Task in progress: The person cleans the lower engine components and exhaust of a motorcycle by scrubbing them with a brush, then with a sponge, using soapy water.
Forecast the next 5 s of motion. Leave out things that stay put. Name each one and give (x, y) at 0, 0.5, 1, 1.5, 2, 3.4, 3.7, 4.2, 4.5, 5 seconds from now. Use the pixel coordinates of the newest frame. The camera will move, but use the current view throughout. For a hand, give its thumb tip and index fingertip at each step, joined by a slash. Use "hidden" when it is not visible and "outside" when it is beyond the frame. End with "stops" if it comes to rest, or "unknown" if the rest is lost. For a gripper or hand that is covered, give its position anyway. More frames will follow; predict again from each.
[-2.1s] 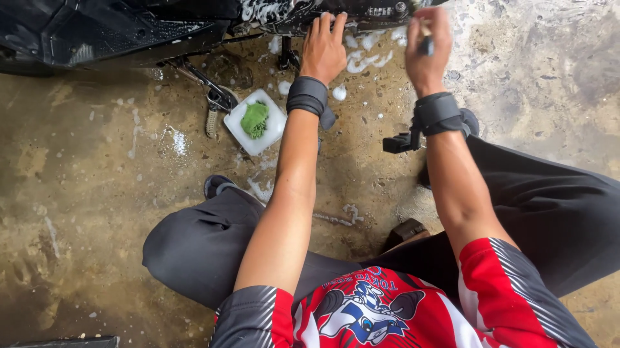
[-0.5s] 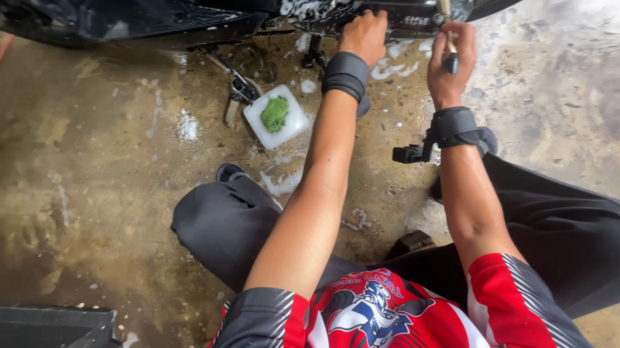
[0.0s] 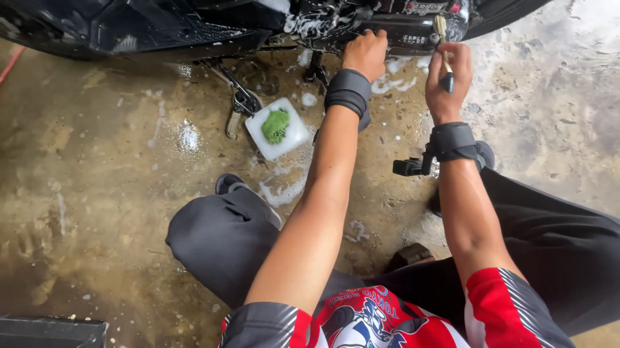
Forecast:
wooden-handled paintbrush: (444, 54) (444, 52) (442, 53) (445, 50) (467, 48) (461, 48) (480, 41) (464, 44) (416, 50) (420, 45)
left hand: (375, 55)/(377, 38) (374, 53)/(376, 35) (375, 53)/(378, 37) (375, 50)/(378, 33) (373, 46)/(378, 30) (394, 56)/(396, 56) (387, 57)/(390, 51) (379, 49)/(382, 44) (376, 47)/(380, 43) (374, 46)/(383, 31)
right hand: (440, 52)/(444, 47) (440, 50)/(443, 48) (435, 52)/(439, 48) (440, 48)/(443, 44) (460, 38)/(460, 41) (458, 42)/(461, 40) (474, 38)/(476, 35) (449, 34)/(448, 29) (408, 38)/(408, 33) (411, 35)/(410, 33)

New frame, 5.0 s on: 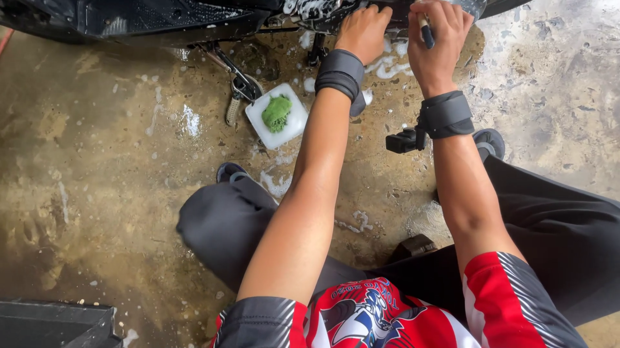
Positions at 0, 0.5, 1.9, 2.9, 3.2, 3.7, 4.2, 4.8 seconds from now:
wooden-handled paintbrush: (424, 26) (420, 31) (388, 42) (375, 45) (372, 52) (374, 43) (361, 49) (352, 56)
left hand: (375, 27)/(385, 11) (359, 40)/(381, 17) (342, 34)/(356, 28) (319, 46)/(326, 15) (319, 48)/(328, 18) (318, 53)/(325, 22) stops
right hand: (414, 15)/(413, 12) (415, 22)/(412, 15) (377, 42)/(374, 36) (368, 50)/(365, 49) (365, 53)/(362, 47) (382, 36)/(373, 37) (360, 37)/(363, 37) (339, 46)/(341, 44)

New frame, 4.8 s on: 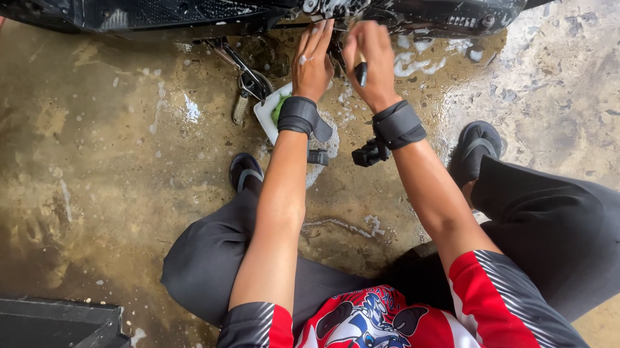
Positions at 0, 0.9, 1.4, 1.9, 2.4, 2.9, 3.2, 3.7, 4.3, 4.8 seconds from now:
wooden-handled paintbrush: (358, 54) (353, 47) (354, 47) (357, 50) (359, 52) (390, 36) (392, 42) (366, 50) (391, 50) (382, 59)
left hand: (321, 53)/(330, 17) (319, 56)/(329, 17) (318, 59)/(331, 19) (318, 61)/(333, 22) (321, 62)/(336, 25) (328, 51)/(341, 18) (329, 56)/(347, 22) (334, 61)/(349, 27) (344, 68)/(353, 35) (354, 60)/(366, 31)
right hand: (345, 45)/(348, 42) (343, 45)/(344, 42) (344, 44)/(346, 39) (350, 32)/(352, 29) (349, 37)/(351, 32) (389, 12)/(392, 8) (384, 28)/(385, 29) (358, 54)/(360, 52) (380, 49)/(382, 47) (377, 67)/(382, 59)

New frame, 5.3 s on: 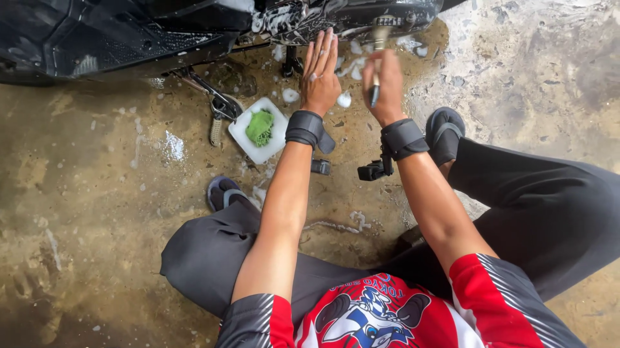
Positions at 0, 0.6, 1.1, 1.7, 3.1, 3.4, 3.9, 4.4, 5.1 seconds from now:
wooden-handled paintbrush: (377, 66) (380, 67) (373, 66) (335, 81) (315, 52) (315, 43) (305, 47) (306, 46) (302, 49)
left hand: (325, 68)/(334, 33) (324, 66)/(332, 29) (316, 65)/(331, 29) (315, 74)/(319, 41) (275, 27)/(269, 4) (276, 26)/(269, 5) (278, 28)/(271, 7) (279, 27)/(271, 7) (273, 29)/(269, 10)
right hand: (380, 58)/(382, 58) (381, 61)/(383, 57) (377, 58)/(380, 55) (330, 78)/(334, 74) (302, 55)/(306, 45) (310, 38)/(315, 31) (297, 44)/(302, 37) (302, 42)/(307, 38) (291, 52)/(295, 46)

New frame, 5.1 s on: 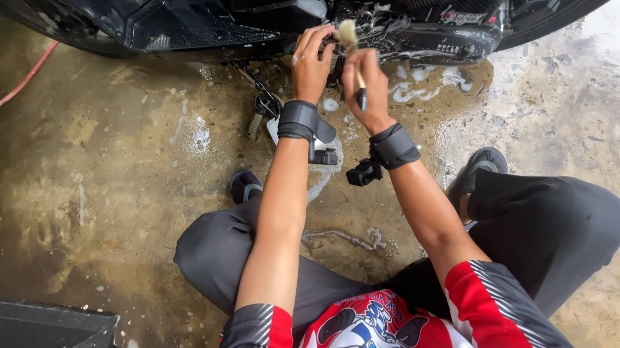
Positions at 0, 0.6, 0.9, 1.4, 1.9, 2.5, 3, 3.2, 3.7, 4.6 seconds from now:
wooden-handled paintbrush: (356, 66) (334, 74) (334, 82) (333, 72) (330, 67) (288, 103) (298, 156) (300, 151) (289, 142) hidden
left hand: (330, 44)/(331, 27) (316, 43)/(316, 29) (316, 44)/(316, 32) (309, 55)/(317, 31) (304, 68)/(314, 40) (270, 108)/(274, 94) (287, 158)/(286, 142) (290, 162)/(288, 151) (276, 138)/(275, 139) (280, 137)/(275, 123)
right hand: (345, 67)/(350, 62) (326, 77)/(331, 68) (324, 80)/(329, 74) (324, 71)/(329, 65) (321, 69)/(326, 62) (284, 107)/(288, 99) (301, 155)/(297, 154) (304, 153)/(303, 155) (288, 155)/(290, 132) (295, 139)/(297, 125)

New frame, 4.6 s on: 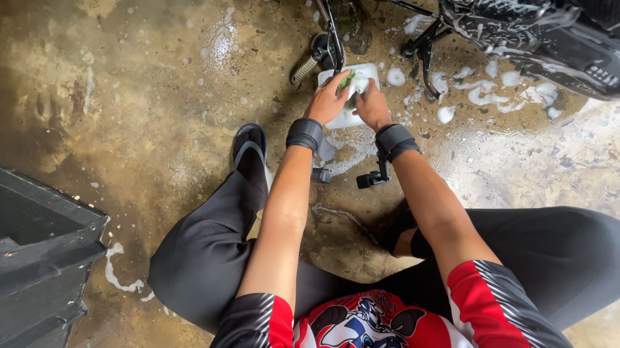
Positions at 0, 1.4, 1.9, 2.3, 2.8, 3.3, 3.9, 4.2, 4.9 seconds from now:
green shaggy sponge: (349, 83) outside outside outside outside outside outside outside outside
left hand: (347, 90)/(347, 70) outside outside outside outside outside outside outside outside
right hand: (358, 96)/(367, 79) outside outside outside outside (405, 2)/outside outside outside (373, 2)/outside

